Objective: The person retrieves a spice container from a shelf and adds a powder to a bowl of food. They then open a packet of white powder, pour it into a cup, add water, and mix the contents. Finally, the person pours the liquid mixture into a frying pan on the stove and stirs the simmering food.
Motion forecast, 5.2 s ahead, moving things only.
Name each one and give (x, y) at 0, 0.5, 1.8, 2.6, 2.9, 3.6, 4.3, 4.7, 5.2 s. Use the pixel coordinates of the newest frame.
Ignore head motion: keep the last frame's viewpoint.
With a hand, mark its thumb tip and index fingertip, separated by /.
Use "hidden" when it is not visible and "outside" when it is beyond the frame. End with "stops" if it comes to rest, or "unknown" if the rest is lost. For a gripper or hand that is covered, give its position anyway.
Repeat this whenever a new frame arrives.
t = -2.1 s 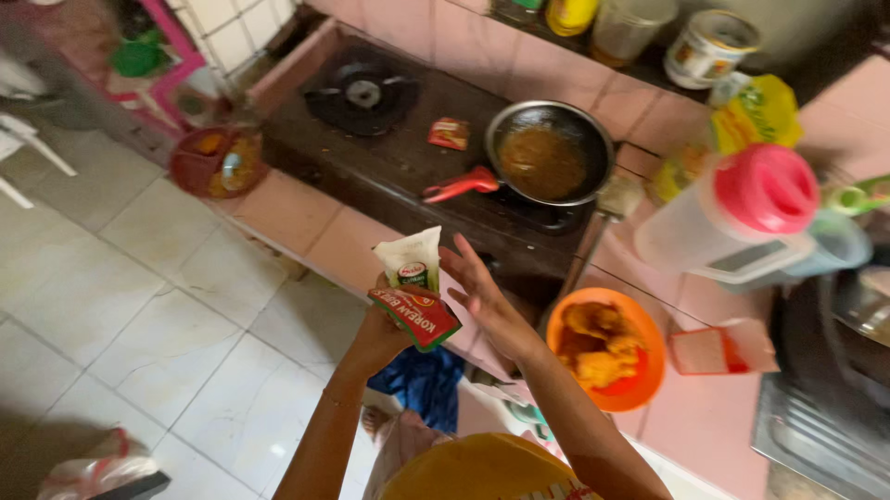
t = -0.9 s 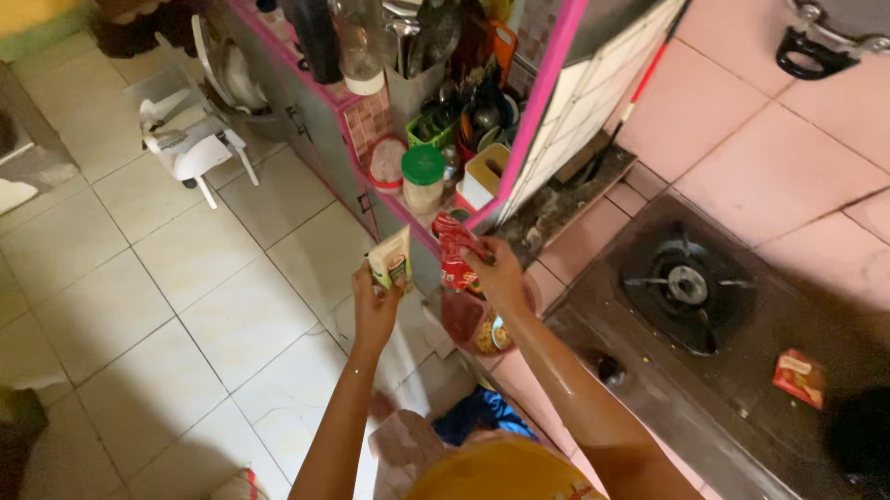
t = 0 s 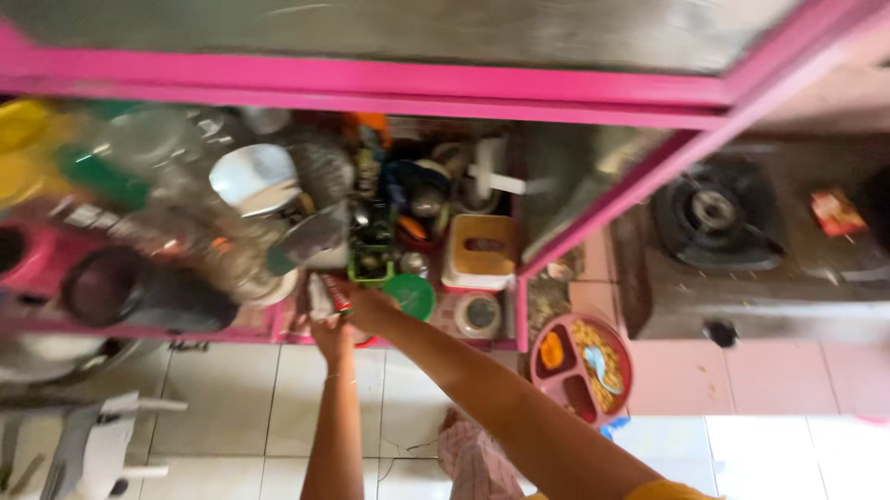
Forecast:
red Korean sauce packet: (338, 292) (357, 281) stops
small red seasoning sachet: (837, 212) (837, 212) (865, 225) (362, 325) (336, 298) hidden hidden hidden hidden
maroon divided plate of food: (581, 368) (587, 370) (565, 347) (565, 347) (565, 347) (558, 352) (563, 383) (425, 483) outside
left hand: (354, 303)/(341, 309) (475, 348)/(478, 346) (723, 291)/(721, 279) (360, 321)/(357, 331) (336, 294)/(333, 289) (437, 341)/(441, 339) (517, 398)/(508, 393) outside outside
right hand: (344, 322)/(335, 280) (575, 365)/(572, 352) (832, 245)/(830, 245) (470, 344)/(460, 326) (483, 326)/(472, 311) (600, 349)/(604, 342) (622, 369)/(603, 354) (472, 414)/(459, 405) outside

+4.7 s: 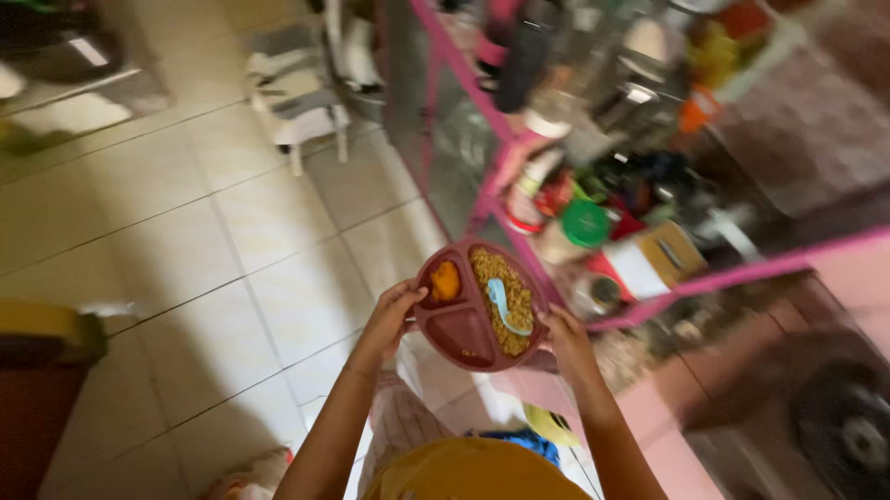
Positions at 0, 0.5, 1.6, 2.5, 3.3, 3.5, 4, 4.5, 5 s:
maroon divided plate of food: (480, 306) (282, 206) (265, 153) (271, 119) hidden hidden hidden hidden hidden
left hand: (421, 287)/(429, 280) (213, 223)/(224, 207) (240, 166)/(243, 159) (257, 136)/(257, 126) (404, 300)/(420, 300) (442, 352)/(467, 351) (593, 463)/(600, 461) outside outside
right hand: (545, 314)/(538, 304) (351, 190)/(344, 190) (293, 152)/(297, 147) (290, 148)/(296, 151) (405, 354)/(409, 353) (445, 424)/(448, 421) outside outside outside

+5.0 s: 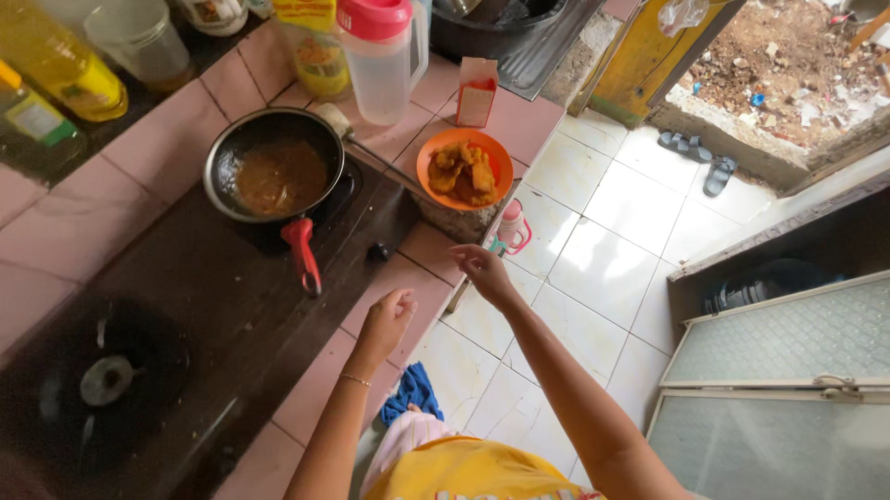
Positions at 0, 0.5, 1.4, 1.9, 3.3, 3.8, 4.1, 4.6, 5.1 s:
small orange cardboard box: (476, 94) (486, 114) (482, 87) hidden (523, 103) stops
orange and white powder packet: hidden (474, 121) (476, 93) hidden (477, 116) (453, 336) (435, 431) outside outside
left hand: (414, 304)/(410, 292) (498, 148)/(449, 110) (484, 120)/(466, 109) (497, 86)/(488, 85) (485, 133)/(462, 126) (451, 349)/(441, 347) (431, 459)/(430, 441) outside outside
right hand: (460, 267)/(454, 256) (492, 131)/(487, 126) (481, 118)/(474, 113) (475, 121)/(475, 123) (477, 69)/(474, 87) (472, 332)/(446, 335) (444, 391)/(469, 439) outside outside

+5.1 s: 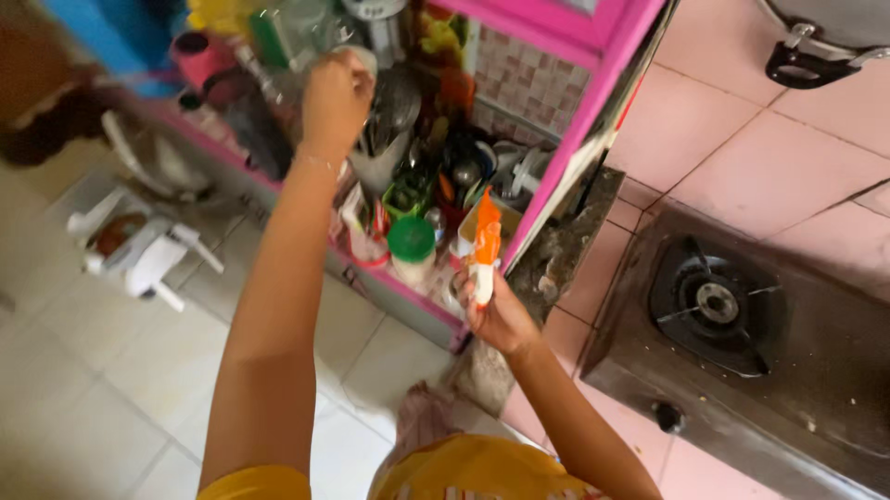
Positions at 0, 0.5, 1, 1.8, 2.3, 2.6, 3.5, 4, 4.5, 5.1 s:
orange and white powder packet: (485, 247) (516, 273) (508, 263) (701, 406) (784, 455) (757, 461) outside outside outside outside
dark blue mug: hidden hidden (342, 85) (596, 375) (660, 413) (647, 423) (721, 491) outside outside outside
left hand: (369, 78)/(359, 78) (401, 14)/(396, 9) (301, 105)/(291, 66) (570, 406)/(583, 403) (629, 430)/(642, 450) (621, 428)/(634, 436) (696, 497)/outside outside outside outside
right hand: (494, 266)/(470, 267) (520, 288)/(499, 284) (515, 277)/(495, 275) (710, 418)/(762, 396) (799, 473)/(850, 468) (764, 465)/(837, 462) outside outside outside outside

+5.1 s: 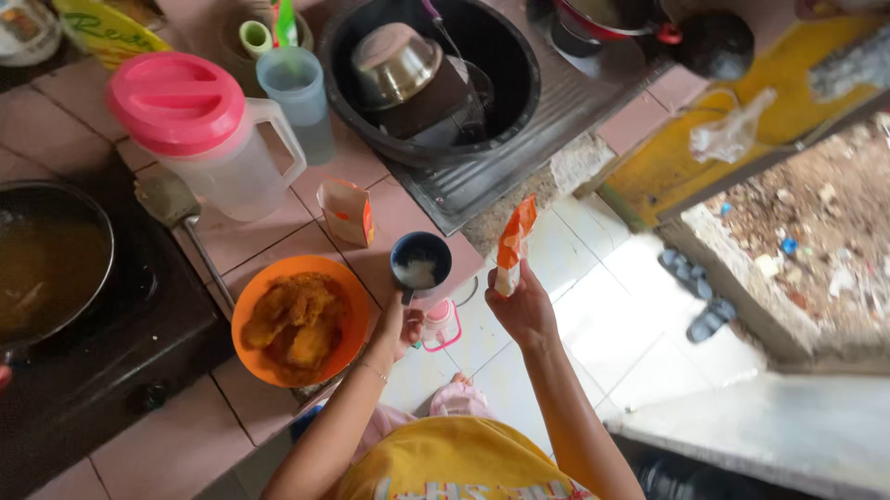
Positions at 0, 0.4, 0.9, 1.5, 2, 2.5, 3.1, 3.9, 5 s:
small orange cardboard box: (346, 212) (346, 212) (346, 212) (346, 212) (383, 184) (377, 185) (380, 194) (368, 181) (352, 182)
orange and white powder packet: (513, 246) (485, 200) (477, 227) (454, 225) (420, 165) (381, 151) (382, 175) (365, 176) (332, 168)
dark blue mug: (420, 261) (435, 226) stops
left hand: (400, 286)/(417, 310) (464, 268)/(436, 249) (449, 254)/(448, 262) (400, 219)/(433, 222) (353, 167)/(352, 155) (350, 178)/(354, 180) (354, 186)/(357, 181) (358, 197)/(356, 197) (330, 189)/(330, 190)
right hand: (526, 261)/(509, 254) (483, 234)/(463, 215) (484, 217)/(470, 195) (474, 232)/(449, 219) (421, 174)/(420, 153) (394, 164)/(386, 132) (391, 170)/(373, 159) (381, 174)/(366, 168) (370, 101)/(365, 73)

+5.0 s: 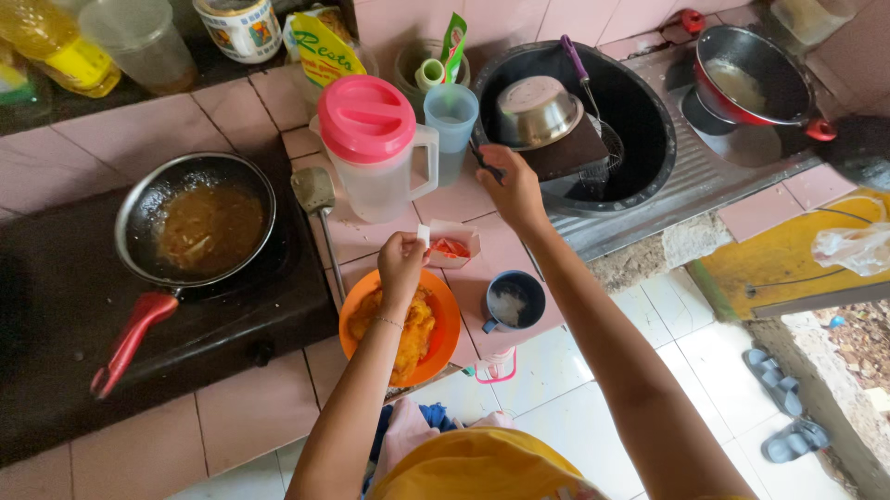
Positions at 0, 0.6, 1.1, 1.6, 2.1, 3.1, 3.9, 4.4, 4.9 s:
dark blue mug: (513, 300) (513, 300) (513, 300) (513, 300) (492, 304) (494, 307) (495, 307) (484, 307) (487, 303)
translucent light blue tumbler: (449, 126) (464, 132) (542, 108) (615, 266) (550, 316) (556, 323) (551, 311) (552, 298) (550, 310)
left hand: (421, 241)/(420, 241) (414, 233)/(395, 215) (526, 200)/(471, 134) (609, 318)/(593, 238) (481, 328)/(468, 303) (478, 334)/(469, 303) (481, 331)/(472, 342) (466, 333)/(459, 339) (471, 330)/(468, 334)
right hand: (482, 176)/(484, 150) (456, 129)/(477, 122) (540, 121)/(578, 107) (583, 310)/(683, 229) (542, 352)/(575, 283) (537, 348)/(546, 281) (536, 338)/(568, 270) (541, 332)/(572, 261) (540, 343)/(542, 270)

